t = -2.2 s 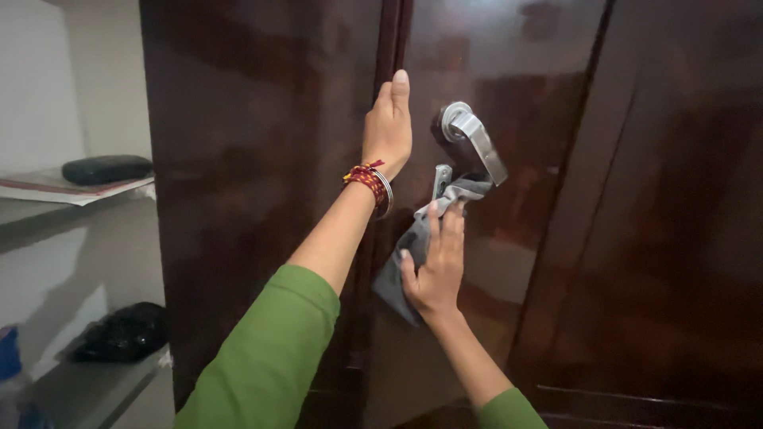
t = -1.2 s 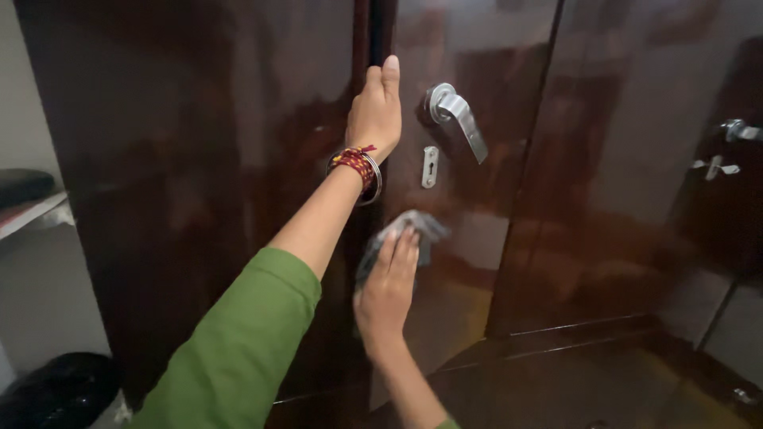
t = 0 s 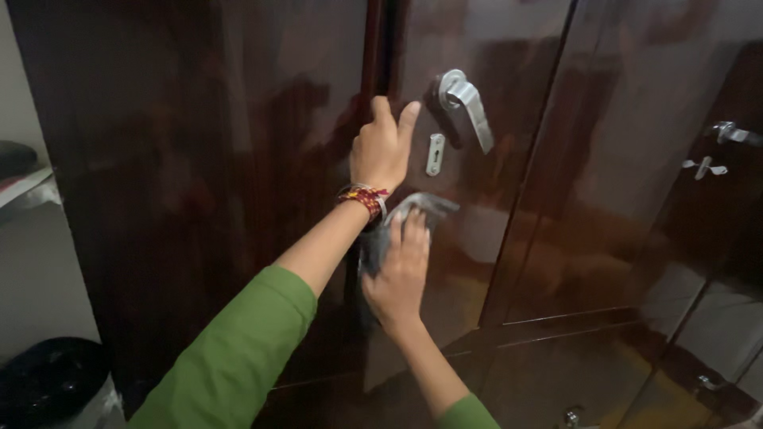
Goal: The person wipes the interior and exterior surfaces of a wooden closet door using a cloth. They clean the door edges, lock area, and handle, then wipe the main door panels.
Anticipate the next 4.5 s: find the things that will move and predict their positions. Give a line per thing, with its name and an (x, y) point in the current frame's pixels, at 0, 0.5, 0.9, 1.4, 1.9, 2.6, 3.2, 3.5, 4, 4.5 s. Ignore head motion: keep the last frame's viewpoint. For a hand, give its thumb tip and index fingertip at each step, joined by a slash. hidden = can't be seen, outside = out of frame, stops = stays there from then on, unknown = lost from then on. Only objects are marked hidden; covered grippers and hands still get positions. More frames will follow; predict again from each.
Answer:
grey cleaning cloth: (399, 232) (446, 232) (448, 215) (441, 213) (454, 161) (472, 236) (330, 269) (402, 197) (389, 205) (418, 314)
dark brown wooden closet door: (459, 185) (455, 185) (458, 179) (463, 181) (468, 187) (416, 191) (390, 192) (390, 188) (410, 198) (437, 197)
left hand: (415, 103)/(389, 109) (419, 103)/(394, 111) (428, 100)/(401, 112) (427, 100)/(402, 113) (416, 99)/(395, 108) (323, 92)/(315, 104) (283, 89)/(279, 95) (279, 92)/(275, 101) (346, 99)/(331, 102) (415, 187)/(389, 167)
right hand: (368, 260)/(400, 216) (455, 194)/(456, 183) (442, 171)/(449, 161) (448, 163)/(457, 160) (411, 178)/(436, 139) (442, 216)/(473, 197) (311, 312)/(288, 291) (383, 240)/(372, 208) (393, 193)/(413, 159) (438, 276)/(450, 273)

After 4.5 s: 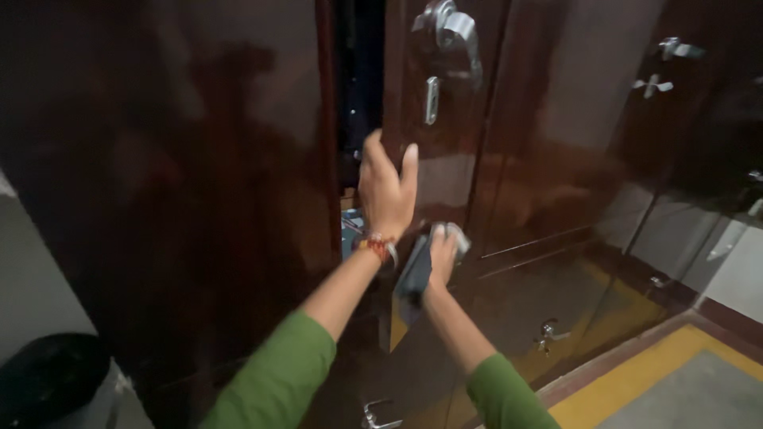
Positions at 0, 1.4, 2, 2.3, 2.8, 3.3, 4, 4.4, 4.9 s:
grey cleaning cloth: (423, 268) (385, 338) (383, 341) (357, 333) (445, 234) (326, 216) (264, 112) (263, 106) (274, 102)
dark brown wooden closet door: (435, 155) (434, 156) (428, 176) (433, 182) (412, 177) (371, 137) (344, 108) (343, 99) (343, 90)
silver lever door handle: (461, 36) (461, 36) (461, 36) (461, 36) (461, 36) (461, 36) (271, 27) stops
left hand: (413, 147)/(384, 129) (355, 169)/(341, 165) (356, 176)/(343, 172) (363, 176)/(349, 170) (321, 176)/(310, 171) (269, 178)/(248, 171) (243, 166)/(206, 137) (258, 117)/(235, 73) (258, 106)/(234, 67)
right hand: (439, 230)/(449, 226) (408, 307)/(427, 304) (379, 297)/(376, 294) (361, 310)/(358, 286) (431, 226)/(437, 205) (333, 209)/(318, 173) (258, 42)/(283, 30) (256, 39)/(290, 37) (260, 35)/(295, 37)

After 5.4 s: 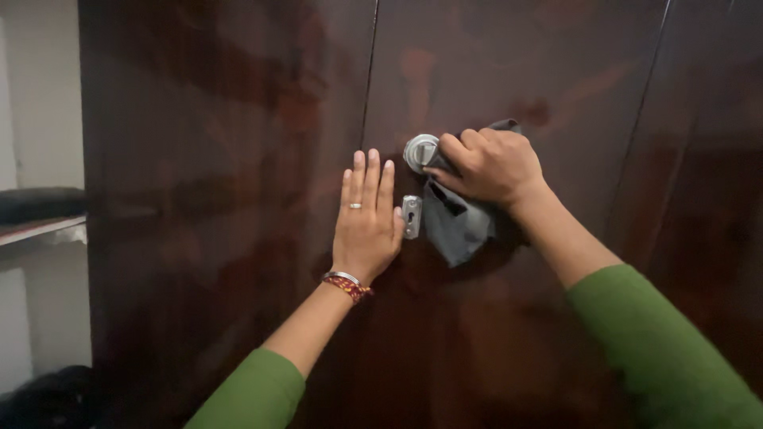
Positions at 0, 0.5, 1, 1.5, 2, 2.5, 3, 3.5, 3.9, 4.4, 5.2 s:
grey cleaning cloth: (459, 214) (463, 218) (628, 224) (537, 52) (469, 83) (485, 21) (424, 149) (433, 218) (416, 185) (400, 148) (316, 142)
silver lever door handle: (429, 154) (431, 146) (569, 163) stops
left hand: (398, 209)/(387, 160) (399, 201)/(396, 156) (390, 202)/(404, 164) (411, 170)/(396, 116) (378, 159)/(392, 116) (378, 140)/(358, 89) (357, 153)/(328, 115) (367, 175)/(335, 134) (374, 163)/(359, 130) (427, 154)/(413, 113) (347, 126)/(326, 88)
right hand: (429, 167)/(458, 150) (444, 165)/(454, 136) (623, 193)/(659, 158) (528, 23)/outside (465, 67)/(491, 8) (486, 2)/outside (414, 140)/(411, 92) (429, 213)/(441, 168) (409, 192)/(411, 137) (450, 129)/(444, 103) (469, 90)/(482, 42)

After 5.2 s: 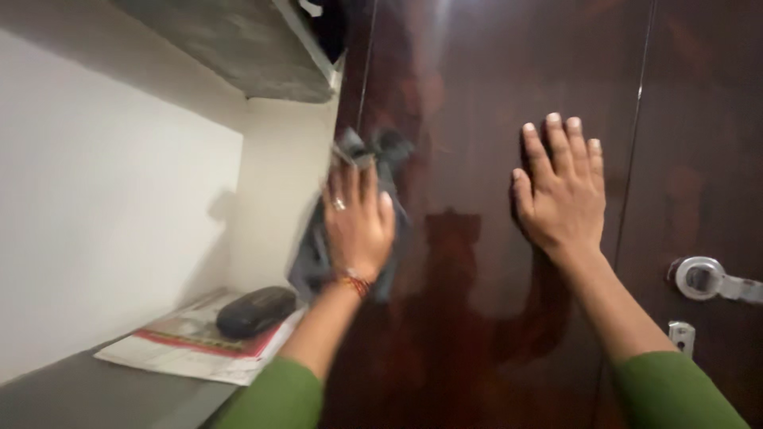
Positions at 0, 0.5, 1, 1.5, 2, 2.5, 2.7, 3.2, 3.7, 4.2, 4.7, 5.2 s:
grey cleaning cloth: (352, 214) (458, 290) (358, 105) (412, 21) (492, 44) (395, 18) outside outside (660, 91) (337, 96) (364, 116) (418, 65)
left hand: (385, 199)/(366, 161) (490, 311)/(510, 282) (403, 96)/(397, 46) (451, 3)/outside (545, 45)/outside (444, 2)/outside outside outside (703, 90)/(710, 43) (380, 85)/(359, 40) (396, 92)/(355, 60) (464, 36)/outside
right hand: (519, 169)/(533, 123) (547, 169)/(556, 123) (544, 176)/(544, 131) (551, 150)/(563, 111) (528, 128)/(530, 109) (618, 109)/(625, 53) (648, 100)/(669, 40) (649, 86)/(662, 58) (694, 165)/(698, 145) (693, 194)/(685, 174) (558, 188)/(550, 140) (547, 180)/(531, 138)

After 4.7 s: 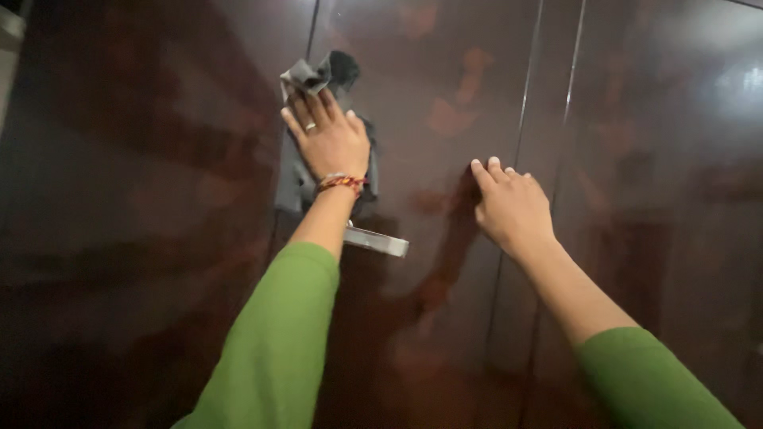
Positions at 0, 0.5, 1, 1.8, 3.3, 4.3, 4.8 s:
grey cleaning cloth: (322, 133) (372, 91) (415, 60) (422, 148) (421, 213) (359, 359) (296, 324)
left hand: (352, 114)/(315, 83) (411, 70)/(381, 29) (460, 23)/outside (457, 141)/(451, 105) (468, 222)/(473, 175) (385, 381)/(388, 350) (335, 312)/(314, 280)
right hand: (489, 202)/(482, 161) (479, 194)/(465, 158) (523, 161)/(527, 123) (476, 177)/(475, 160) (508, 180)/(518, 156) (488, 219)/(488, 183) (424, 274)/(422, 253)

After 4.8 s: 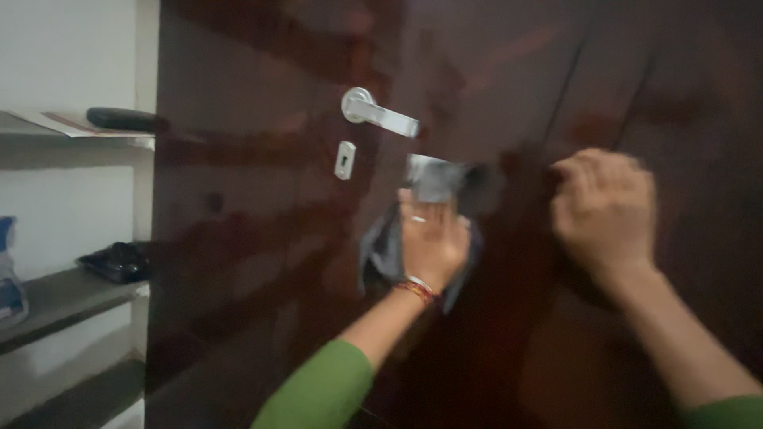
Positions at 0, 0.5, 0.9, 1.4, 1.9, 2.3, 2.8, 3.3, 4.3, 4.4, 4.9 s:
grey cleaning cloth: (423, 226) (417, 260) (389, 216) (321, 285) (548, 390) outside (338, 282) (333, 140) (386, 312) (405, 295) (556, 221)
left hand: (460, 221)/(442, 189) (441, 283)/(446, 258) (428, 236)/(435, 202) (354, 283)/(336, 256) (583, 417)/(579, 400) outside/(422, 426) (363, 307)/(372, 277) (367, 126)/(350, 90) (424, 308)/(410, 272) (445, 294)/(437, 255) (615, 241)/(620, 201)
right hand: (567, 194)/(569, 171) (511, 209)/(511, 199) (570, 244)/(565, 227) (583, 240)/(573, 228) (553, 225)/(547, 215) (562, 233)/(553, 220) (568, 253)/(567, 240) (527, 238)/(522, 219) (497, 225)/(487, 199) (504, 232)/(486, 202) (674, 283)/(647, 245)

